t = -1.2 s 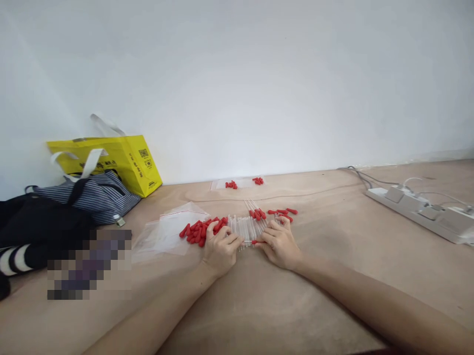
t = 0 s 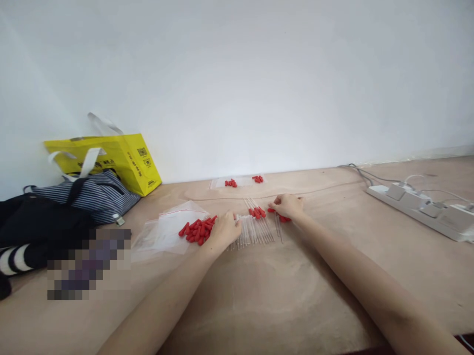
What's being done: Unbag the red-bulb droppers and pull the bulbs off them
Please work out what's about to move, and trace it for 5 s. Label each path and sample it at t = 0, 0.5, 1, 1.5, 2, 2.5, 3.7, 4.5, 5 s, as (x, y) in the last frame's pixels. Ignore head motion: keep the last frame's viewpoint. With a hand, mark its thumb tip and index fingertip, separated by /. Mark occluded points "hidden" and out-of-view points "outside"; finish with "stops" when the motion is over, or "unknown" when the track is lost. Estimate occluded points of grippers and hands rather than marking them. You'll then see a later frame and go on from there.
red rubber bulb: (262, 212) (261, 210) (258, 229) (251, 240) (251, 242) (271, 228) (276, 222) (276, 212) hidden
clear dropper tube: (255, 203) (256, 202) (246, 224) (241, 241) (242, 242) (235, 239) (245, 216) hidden hidden
red rubber bulb: hidden hidden hidden (251, 211) (251, 211) (251, 211) (251, 211) (251, 211) (234, 232)
clear dropper tube: hidden hidden hidden (246, 203) (246, 203) (246, 203) (246, 203) (247, 204) (246, 227)
left hand: (237, 221)/(236, 220) (229, 233)/(228, 234) (239, 235)/(240, 223) (238, 237)/(243, 240) (241, 238)/(244, 241) (231, 235)/(233, 238) (244, 218)/(245, 213) (245, 211)/(246, 210) (228, 236)/(231, 232)
right hand: (269, 205)/(275, 209) (256, 211)/(266, 219) (260, 231)/(265, 235) (256, 239)/(253, 239) (259, 245)/(259, 246) (273, 231)/(273, 234) (273, 224)/(277, 227) (276, 214)/(274, 217) (251, 232)/(247, 222)

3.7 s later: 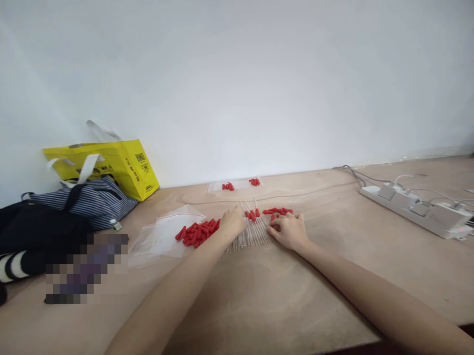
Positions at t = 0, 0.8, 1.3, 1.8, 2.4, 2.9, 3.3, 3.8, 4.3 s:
red rubber bulb: (273, 224) (272, 214) hidden hidden hidden hidden hidden hidden hidden
red rubber bulb: (247, 214) (247, 214) (230, 235) (237, 239) (236, 244) (213, 226) (190, 226) hidden hidden
clear dropper tube: (243, 206) (243, 206) (242, 230) (245, 236) (244, 243) (259, 216) (260, 224) hidden hidden
left hand: (240, 221)/(241, 216) (241, 214)/(243, 213) (225, 239)/(227, 235) (236, 240)/(239, 238) (234, 242)/(238, 244) (211, 227)/(216, 223) (196, 225)/(195, 219) (214, 231)/(215, 223) (226, 240)/(230, 237)
right hand: (269, 226)/(273, 230) (272, 216)/(270, 220) (247, 234)/(243, 225) (250, 236)/(245, 239) (249, 239)/(247, 243) (267, 223)/(256, 216) (267, 227)/(257, 225) (262, 219)/(261, 221) (259, 212)/(261, 213)

